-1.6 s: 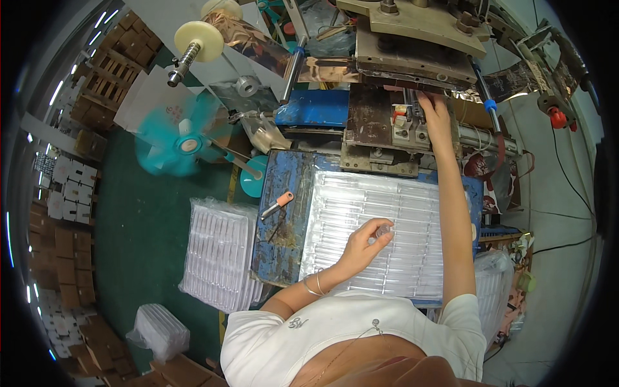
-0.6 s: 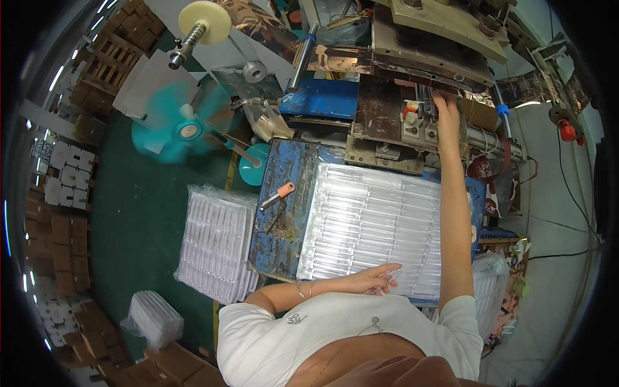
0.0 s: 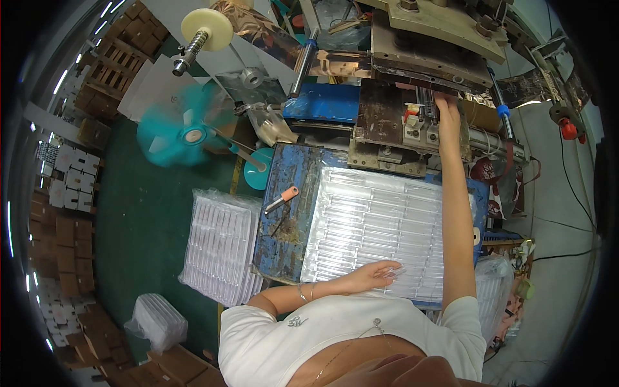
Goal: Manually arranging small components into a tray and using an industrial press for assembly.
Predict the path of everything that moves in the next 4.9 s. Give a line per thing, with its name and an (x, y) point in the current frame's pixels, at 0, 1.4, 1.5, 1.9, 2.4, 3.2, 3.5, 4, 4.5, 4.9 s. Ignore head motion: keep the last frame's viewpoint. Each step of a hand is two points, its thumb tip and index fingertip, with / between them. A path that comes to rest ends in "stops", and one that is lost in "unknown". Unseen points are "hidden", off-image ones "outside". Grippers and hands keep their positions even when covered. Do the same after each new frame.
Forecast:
clear plastic tube: (430, 104) (399, 109) (399, 109) (399, 109) (439, 200) (381, 242) (379, 246) (382, 252) stops
clear plastic tube: hidden (349, 201) (366, 200) (467, 178) (452, 110) (430, 106) stops
left hand: (391, 282)/(399, 265) (336, 174)/(331, 159) (343, 175)/(336, 158) (431, 142)/(432, 117) (424, 216)/(429, 198) (381, 232)/(387, 236) (380, 234)/(384, 240) (384, 241)/(389, 243) stops
right hand: (439, 94)/(434, 91) (354, 210)/(359, 200) (374, 210)/(378, 202) (473, 174)/(469, 163) (446, 108)/(448, 103) (433, 95)/(435, 93) (435, 92)/(436, 90) stops

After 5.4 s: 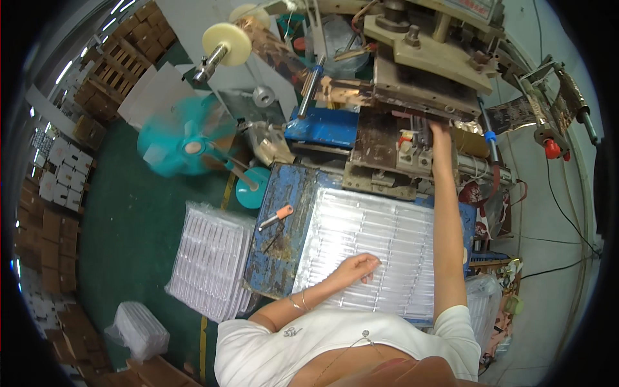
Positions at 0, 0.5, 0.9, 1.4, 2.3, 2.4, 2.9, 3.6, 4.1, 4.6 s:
clear plastic tube: (370, 271) (332, 202) hidden hidden hidden hidden hidden hidden hidden hidden
clear plastic tube: (424, 129) (424, 139) (424, 139) (424, 139) (395, 265) (384, 281) (351, 255) (355, 258) (354, 246) (326, 220)
clear plastic tube: hidden hidden (335, 226) (420, 204) (427, 134) (426, 130) (424, 130) stops
left hand: (374, 263)/(378, 264) (349, 218)/(348, 208) (319, 202)/(315, 194) (359, 195)/(357, 178) (399, 275)/(401, 259) (383, 269)/(385, 262) (349, 239)/(360, 239) (360, 249)/(365, 243) (360, 253)/(359, 239) (337, 232)/(340, 216)
right hand: (433, 120)/(430, 118) (358, 236)/(362, 226) (341, 238)/(344, 227) (430, 204)/(424, 194) (427, 125)/(434, 125) (427, 121)/(432, 122) (434, 120)/(431, 119) (432, 119)/(433, 118) (446, 135)/(448, 128) (345, 249)/(347, 237)

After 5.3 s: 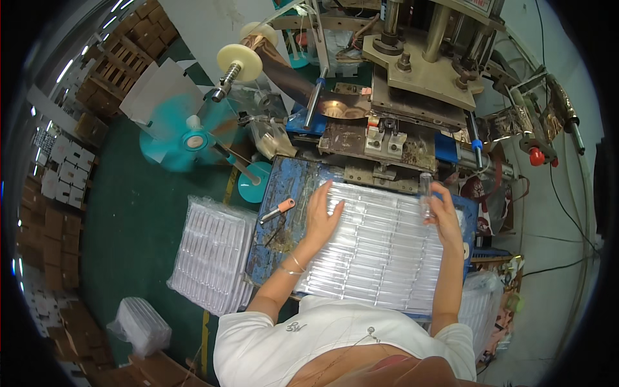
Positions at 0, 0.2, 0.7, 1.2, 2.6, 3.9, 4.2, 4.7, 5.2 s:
clear plastic tube: (395, 127) (395, 127) (445, 131) (394, 264) (376, 262) (332, 228) hidden hidden hidden
clear plastic tube: (426, 195) (441, 191) (455, 137) (419, 124) (420, 124) (423, 135) stops
clear plastic tube: hidden hidden hidden hidden hidden hidden (332, 243) (420, 208) (455, 170)
left hand: (342, 204)/(330, 182) (389, 174)/(387, 152) (443, 164)/(448, 147) (387, 278)/(394, 260) (383, 269)/(386, 259) (339, 238)/(339, 222) (323, 233)/(325, 214) (333, 211)/(327, 193) (432, 153)/(431, 133)
right hand: (434, 198)/(431, 187) (451, 189)/(447, 178) (454, 135)/(456, 129) (425, 115)/(429, 112) (426, 116)/(429, 114) (385, 226)/(388, 219) (338, 259)/(340, 246) (416, 219)/(414, 214) (464, 170)/(461, 163)

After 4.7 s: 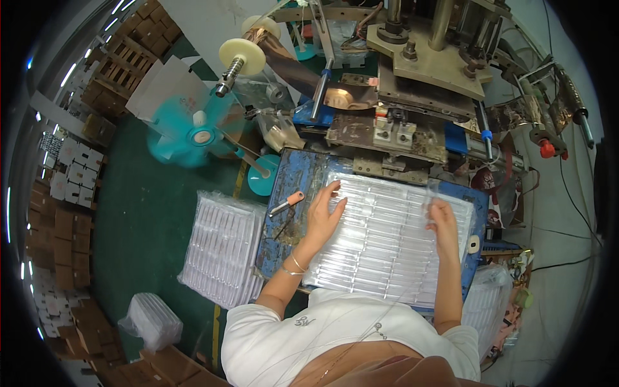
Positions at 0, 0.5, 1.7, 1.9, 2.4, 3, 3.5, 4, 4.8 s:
clear plastic tube: (404, 116) (404, 116) (383, 260) (383, 260) (382, 260) (381, 261) (384, 282) (364, 250) hidden
clear plastic tube: (431, 198) (472, 163) (432, 109) (429, 108) (427, 108) (427, 108) (426, 106) (424, 122) (424, 122)
left hand: (344, 201)/(337, 183) (443, 143)/(441, 122) (379, 241)/(384, 243) (377, 242)/(382, 244) (379, 244)/(383, 244) (378, 245)/(380, 246) (388, 273)/(387, 280) (369, 251)/(363, 235) (323, 229)/(324, 215)
right hand: (427, 210)/(425, 205) (475, 160)/(472, 153) (439, 103)/(440, 101) (439, 102)/(440, 100) (437, 101)/(440, 100) (438, 102)/(440, 100) (437, 100)/(438, 100) (454, 120)/(455, 114) (342, 255)/(346, 244)

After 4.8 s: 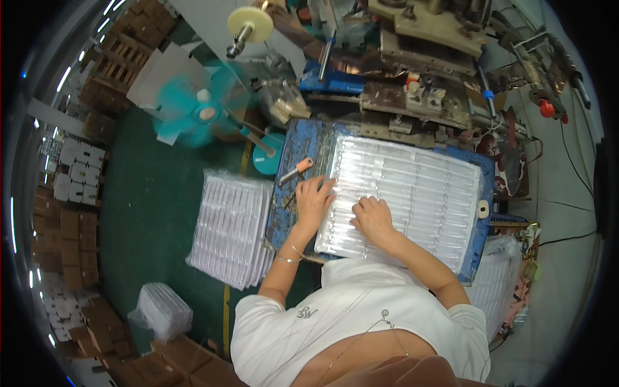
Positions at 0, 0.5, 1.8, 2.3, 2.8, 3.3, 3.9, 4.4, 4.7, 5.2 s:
clear plastic tube: (433, 85) (433, 85) (391, 218) (386, 223) (395, 239) (398, 240) (402, 242) (406, 235) (348, 201) hidden
clear plastic tube: (347, 208) (449, 151) (430, 72) (432, 72) (432, 72) (432, 71) (432, 71) (432, 77) stops
left hand: (333, 196)/(333, 181) (366, 161)/(361, 139) (394, 210)/(396, 211) (390, 213)/(395, 216) (395, 244)/(398, 238) (394, 256)/(400, 242) (398, 254)/(403, 243) (400, 251)/(404, 241) (353, 217)/(356, 204) (342, 213)/(338, 188)
right hand: (353, 222)/(356, 210) (449, 159)/(444, 151) (436, 68)/(439, 70) (439, 70)/(438, 72) (441, 71)/(439, 72) (441, 69)/(440, 71) (440, 69)/(439, 71) (448, 76)/(447, 74) (433, 157)/(436, 150) (352, 235)/(354, 225)

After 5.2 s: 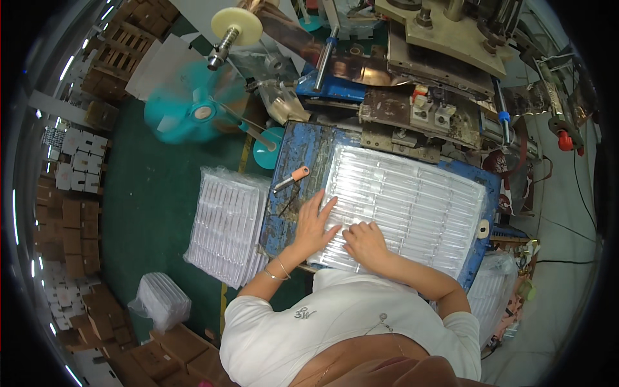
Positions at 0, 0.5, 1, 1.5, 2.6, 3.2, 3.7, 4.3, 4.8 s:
clear plastic tube: (442, 97) (442, 97) (442, 97) (449, 87) (387, 235) (384, 233) (391, 232) (349, 228) (330, 232)
clear plastic tube: (340, 232) (362, 237) (474, 162) (478, 114) (444, 87) (445, 86) (446, 85) (452, 84) (452, 84)
left hand: (338, 224)/(335, 199) (348, 218)/(338, 189) (456, 118)/(454, 96) (451, 110)/(460, 97) (395, 224)/(397, 228) (391, 229)/(393, 224) (395, 241)/(396, 231) (355, 236)/(352, 222) (340, 244)/(344, 231)
right hand: (347, 247)/(349, 237) (375, 241)/(375, 229) (481, 167)/(482, 152) (484, 110)/(483, 102) (449, 80)/(452, 77) (451, 79)/(452, 77) (451, 77)/(453, 77) (465, 157)/(470, 144) (467, 80)/(464, 75)

